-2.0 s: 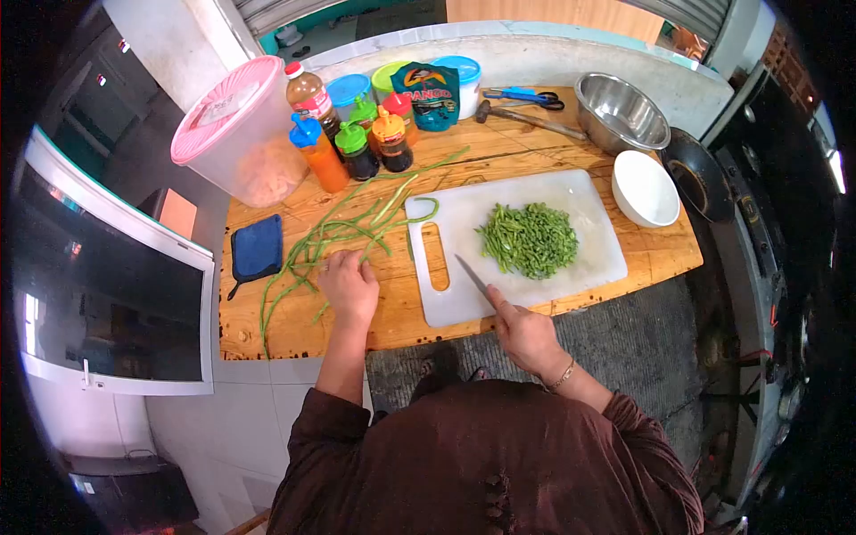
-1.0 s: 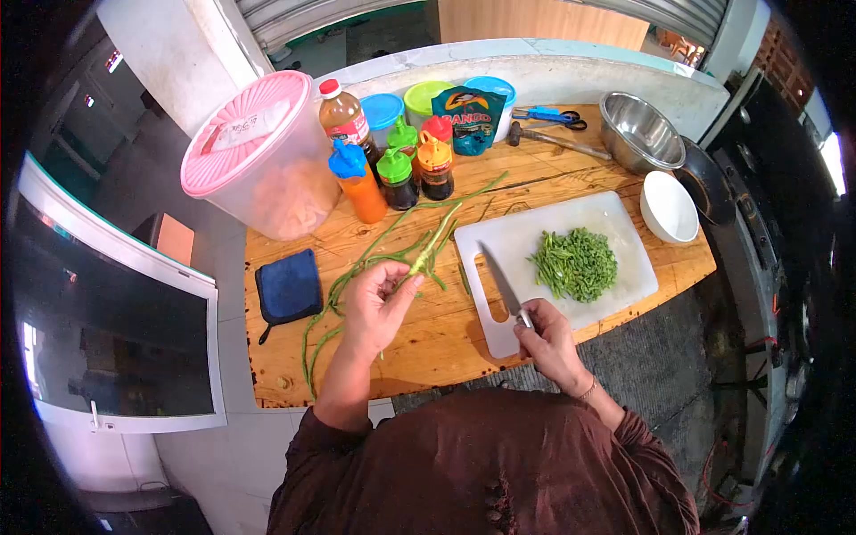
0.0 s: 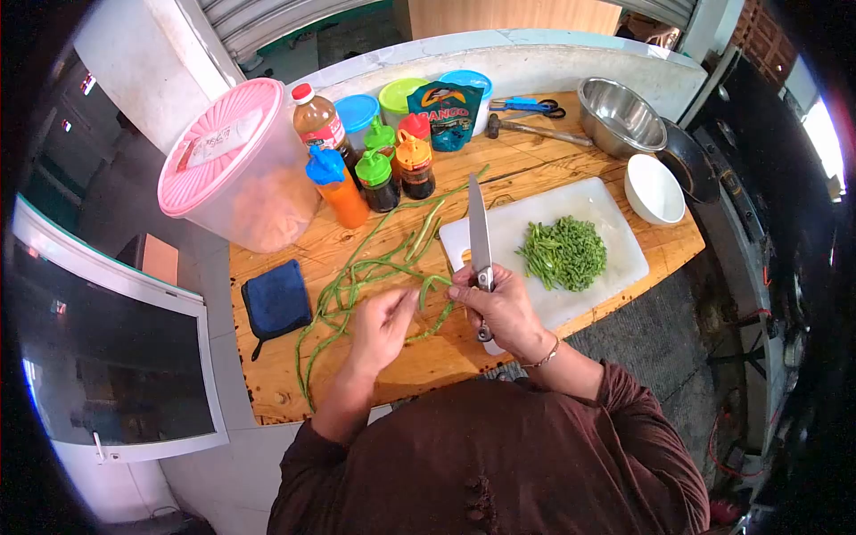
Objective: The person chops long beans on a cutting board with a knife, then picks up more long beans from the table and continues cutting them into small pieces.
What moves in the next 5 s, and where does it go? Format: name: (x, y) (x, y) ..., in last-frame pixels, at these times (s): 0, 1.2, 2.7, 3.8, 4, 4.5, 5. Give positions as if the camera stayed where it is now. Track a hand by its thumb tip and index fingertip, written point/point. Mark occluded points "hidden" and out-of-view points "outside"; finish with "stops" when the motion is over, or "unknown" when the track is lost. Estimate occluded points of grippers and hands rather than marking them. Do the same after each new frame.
kitchen knife: (481, 259) (520, 314) (566, 298) (547, 303) (546, 304) (563, 294) (545, 303)
long green bean: (443, 310) (421, 347) (483, 320) (480, 318) (479, 322) (478, 323) (480, 333)
left hand: (417, 300)/(418, 304) (377, 263)/(388, 262) (543, 303)/(541, 291) (535, 300)/(534, 297) stops
right hand: (453, 291)/(458, 283) (521, 324)/(517, 297) (582, 321)/(576, 301) (570, 330)/(557, 295) (568, 329)/(554, 294) (581, 326)/(572, 293) (568, 339)/(554, 304)

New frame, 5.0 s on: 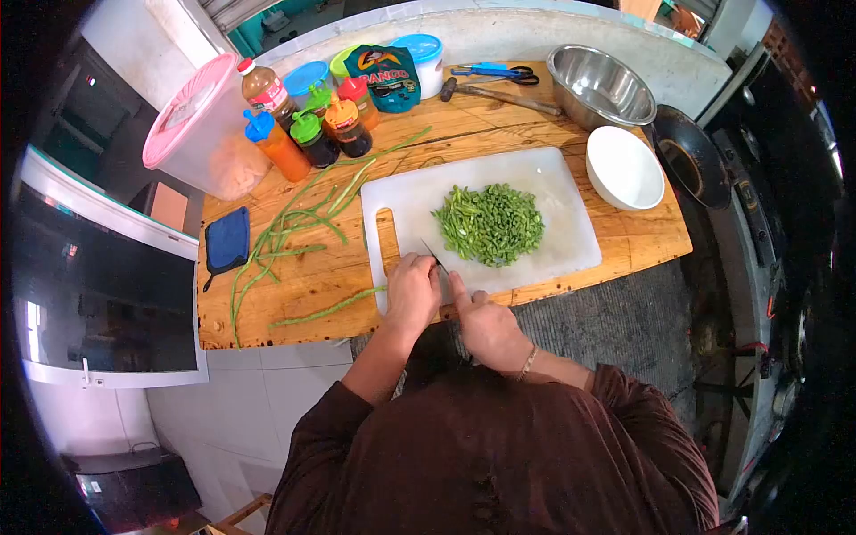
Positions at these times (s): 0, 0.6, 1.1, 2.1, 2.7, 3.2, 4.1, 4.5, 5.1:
kitchen knife: (447, 273) (458, 271) (448, 283) (470, 257) (460, 273) (450, 272) (450, 269) (458, 279) (454, 266)
long green bean: (370, 290) (369, 291) (368, 290) (378, 283) (384, 286) (386, 313) (432, 331) (443, 324) (443, 322)
right hand: (469, 318)/(458, 275) (481, 312)/(471, 271) (466, 327)/(460, 284) (485, 298)/(480, 257) (477, 323)/(472, 278) (473, 313)/(464, 268) (468, 314)/(462, 271) (482, 328)/(471, 283) (473, 311)/(465, 267)

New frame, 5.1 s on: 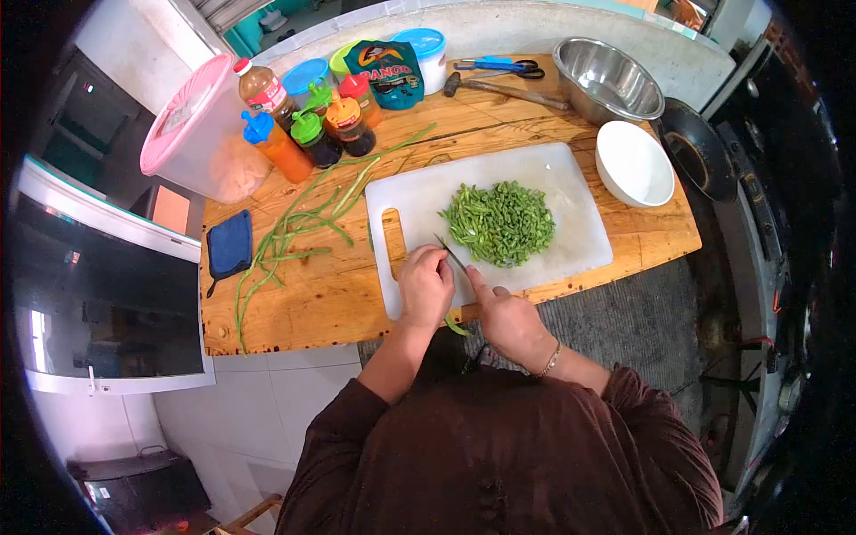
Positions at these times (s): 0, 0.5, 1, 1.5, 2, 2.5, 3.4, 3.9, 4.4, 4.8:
kitchen knife: (464, 267) (471, 280) (466, 271) (452, 266) (472, 259) (449, 247) (474, 270) (455, 252) (475, 270) (473, 259)
long green bean: (453, 325) (455, 325) (454, 322) (457, 327) (457, 318) (464, 317) (471, 311) (465, 311) (470, 301) (467, 302)
left hand: (442, 261)/(444, 254) (439, 252)/(441, 245) (438, 262)/(439, 255) (441, 262)/(442, 259) (440, 255)/(441, 249) (447, 256)/(447, 252) (448, 259)/(447, 256) (446, 257)/(446, 255) (438, 244)/(437, 240) (445, 250)/(444, 242)
right hand: (484, 313)/(476, 268) (493, 326)/(486, 281) (489, 311)/(479, 269) (476, 304)/(465, 262) (492, 299)/(485, 259) (472, 289)/(463, 247) (500, 310)/(487, 271) (477, 295)/(468, 253) (495, 310)/(487, 269) (490, 301)/(486, 255)

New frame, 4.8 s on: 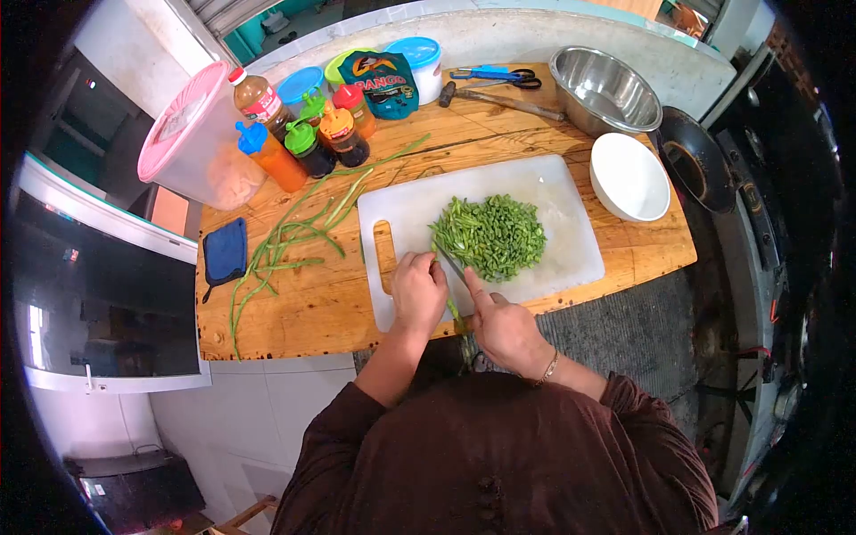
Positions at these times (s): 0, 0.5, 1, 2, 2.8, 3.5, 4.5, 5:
kitchen knife: (461, 274) (448, 263) (460, 279) (444, 267) (465, 288) (458, 280) (445, 283) (460, 284)
long green bean: (456, 316) (455, 325) (452, 322) (451, 333) (452, 332) (443, 327) (446, 331) (449, 321)
left hand: (435, 264)/(434, 256) (436, 269)/(435, 263) (431, 272)/(430, 266) (441, 278)/(442, 274) (424, 274)/(425, 259) stops
right hand: (478, 316)/(475, 271) (467, 307)/(461, 264) (484, 325)/(473, 283) (468, 315)/(458, 270) (485, 321)/(477, 282) (477, 321)/(469, 279) (469, 324)/(461, 282) (479, 321)/(471, 283)

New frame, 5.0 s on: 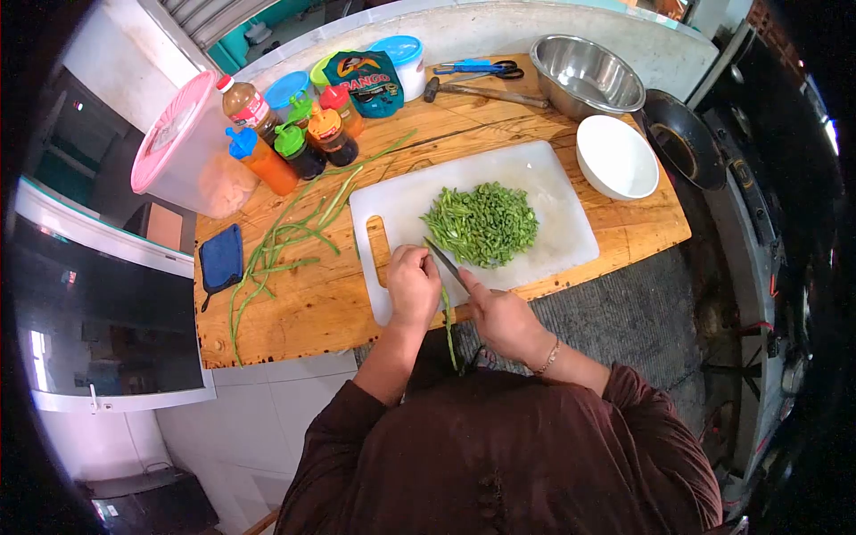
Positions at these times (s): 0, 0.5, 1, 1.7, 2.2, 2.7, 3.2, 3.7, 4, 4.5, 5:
kitchen knife: (455, 272) (459, 263) (460, 256) (456, 259) (452, 256) (470, 263) (458, 257) (443, 263) (449, 276) (457, 258) (453, 268)
right hand: (477, 307)/(465, 270) (478, 297)/(470, 263) (478, 292)/(471, 258) (478, 294)/(466, 260) (473, 286)/(463, 252) (489, 295)/(478, 264) (473, 293)/(469, 256) (467, 300)/(454, 260) (479, 313)/(462, 274) (478, 291)/(467, 255) (477, 306)/(462, 267)

